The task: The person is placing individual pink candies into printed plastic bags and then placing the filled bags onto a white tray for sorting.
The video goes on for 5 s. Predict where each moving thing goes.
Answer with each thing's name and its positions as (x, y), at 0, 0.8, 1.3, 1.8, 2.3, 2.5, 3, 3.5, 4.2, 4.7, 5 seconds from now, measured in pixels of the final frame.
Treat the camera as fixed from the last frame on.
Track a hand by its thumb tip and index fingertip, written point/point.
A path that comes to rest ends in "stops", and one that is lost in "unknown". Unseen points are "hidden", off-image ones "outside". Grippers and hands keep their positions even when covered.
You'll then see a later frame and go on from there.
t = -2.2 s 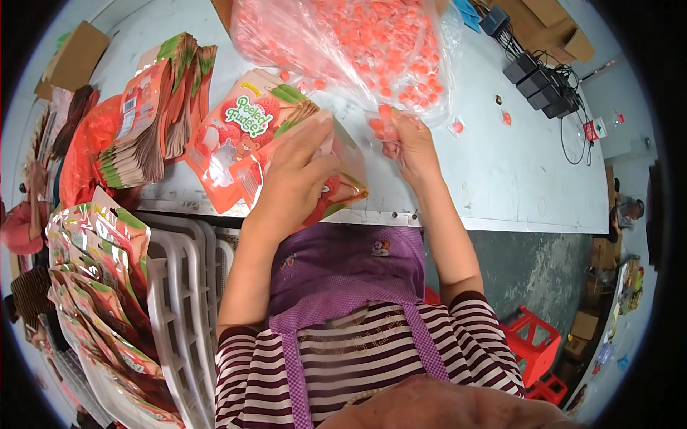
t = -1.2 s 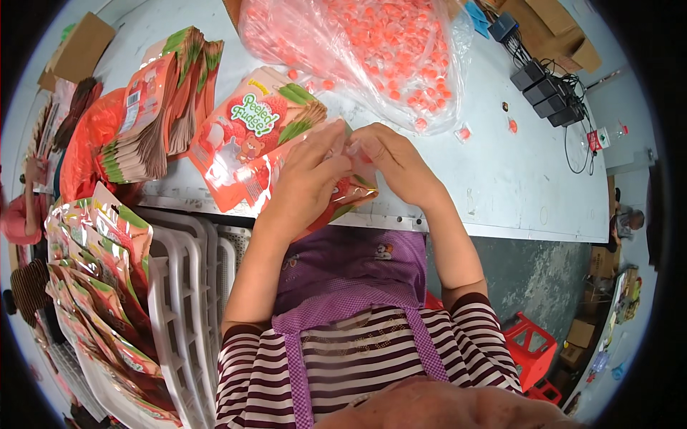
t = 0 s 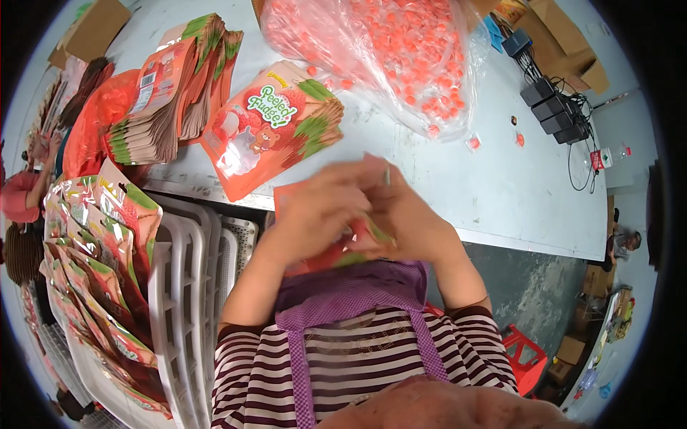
printed candy pouch: (333, 223) (344, 224) (327, 219) (328, 230) (323, 234) (324, 240) (317, 243) (290, 261) hidden (82, 343) hidden
left hand: (351, 210)/(361, 206) (337, 260)/(334, 191) (301, 247)/(299, 230) (288, 233)/(283, 224) (298, 237)/(297, 223) (304, 244)/(302, 232) (304, 257)/(293, 244) (265, 279)/(260, 267) (64, 389)/(62, 381) (77, 355)/(76, 346) (186, 386)/(158, 343)
right hand: (357, 243)/(347, 219) (363, 240)/(354, 220) (373, 204)/(374, 201) (391, 190)/(385, 192) (346, 232)/(347, 209) (339, 238)/(343, 226) (327, 247)/(329, 238) (334, 243)/(335, 238) (380, 219)/(337, 206) (384, 201)/(352, 200) (360, 187)/(338, 187)

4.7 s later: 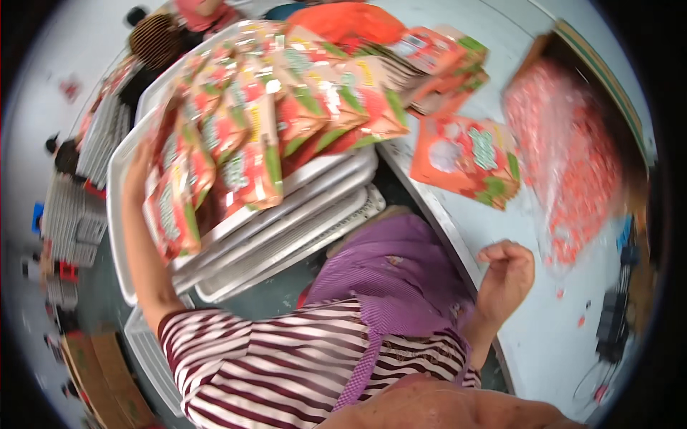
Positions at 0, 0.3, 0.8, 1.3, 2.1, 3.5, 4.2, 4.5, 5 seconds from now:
printed candy pouch: (462, 153) (462, 153) (464, 162) (463, 176) (449, 213) (445, 203) stops
left hand: (150, 134)/(152, 131) (278, 249)/(295, 198) (454, 201)/(467, 189) (447, 213)/(457, 201) (441, 233)/(458, 218) (462, 217)/(457, 210) stops
right hand: (523, 261)/(504, 247) (511, 244)/(496, 233) (504, 241)/(501, 231) (492, 212)/(487, 217) (472, 253)/(479, 244) (529, 274)/(536, 268) (503, 301)/(518, 296) (508, 303)/(519, 296) (520, 295)/(531, 288)

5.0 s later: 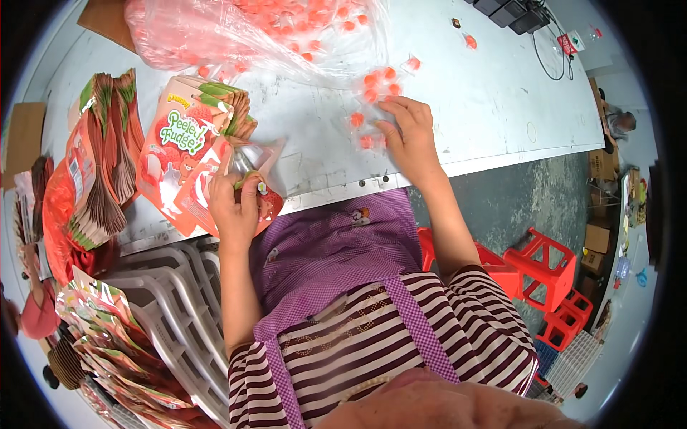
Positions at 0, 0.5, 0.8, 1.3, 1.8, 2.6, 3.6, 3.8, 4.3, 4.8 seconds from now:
bunch of wrapped pink candies: (375, 99) (372, 101) (370, 100) (374, 108) (369, 108) (327, 137) stops
handful of wrapped pink candies: hidden hidden hidden hidden hidden (309, 51) (367, 68) (366, 69) (372, 98) (386, 107)
single wrapped pink candy: (413, 63) (413, 63) (413, 63) (413, 63) (392, 78) (353, 107) stops
right hand: (383, 124)/(382, 106) (365, 128)/(369, 103) (369, 116)/(371, 94) (424, 65)/(411, 59) (374, 94)/(369, 70) (311, 53)/(304, 39) (373, 69)/(370, 52) (350, 40)/(350, 27) (360, 84)/(358, 74) (348, 32)/(351, 25)

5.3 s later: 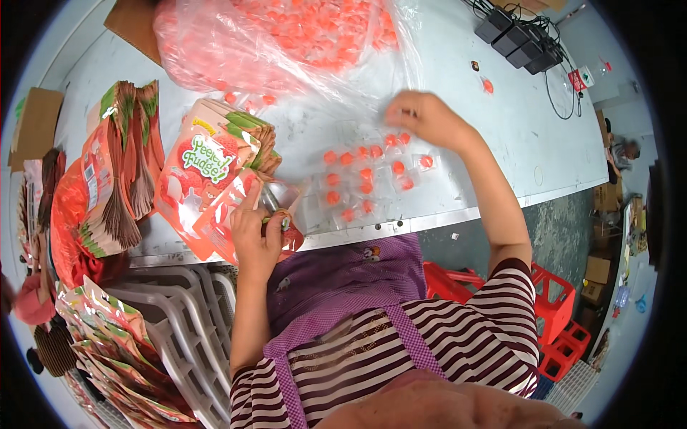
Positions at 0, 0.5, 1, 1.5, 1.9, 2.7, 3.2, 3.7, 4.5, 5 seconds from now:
printed candy pouch: (249, 218) (247, 218) (248, 218) (248, 215) (248, 217) (247, 217) (259, 225) (276, 223) (254, 230) (265, 264)
handful of wrapped pink candies: (406, 159) (406, 159) (406, 159) (407, 156) (400, 158) (402, 169) (424, 166) (326, 178) (300, 191) (280, 215)
left hand: (277, 215)/(264, 217) (279, 215)/(266, 217) (278, 214)/(265, 216) (277, 212)/(263, 212) (272, 212)/(262, 212) (263, 215)/(254, 205) (286, 213)/(279, 206) (304, 213)/(299, 202) (291, 210)/(289, 204) (277, 245)/(270, 245)
right hand: (392, 125)/(389, 119) (395, 58)/(390, 41) (367, 60)/(368, 46) (407, 123)/(401, 111) (387, 181)/(381, 144) (387, 192)/(383, 152) (403, 156)/(406, 151) (321, 151)/(310, 141) (302, 168)/(291, 174) (299, 299)/(278, 253)

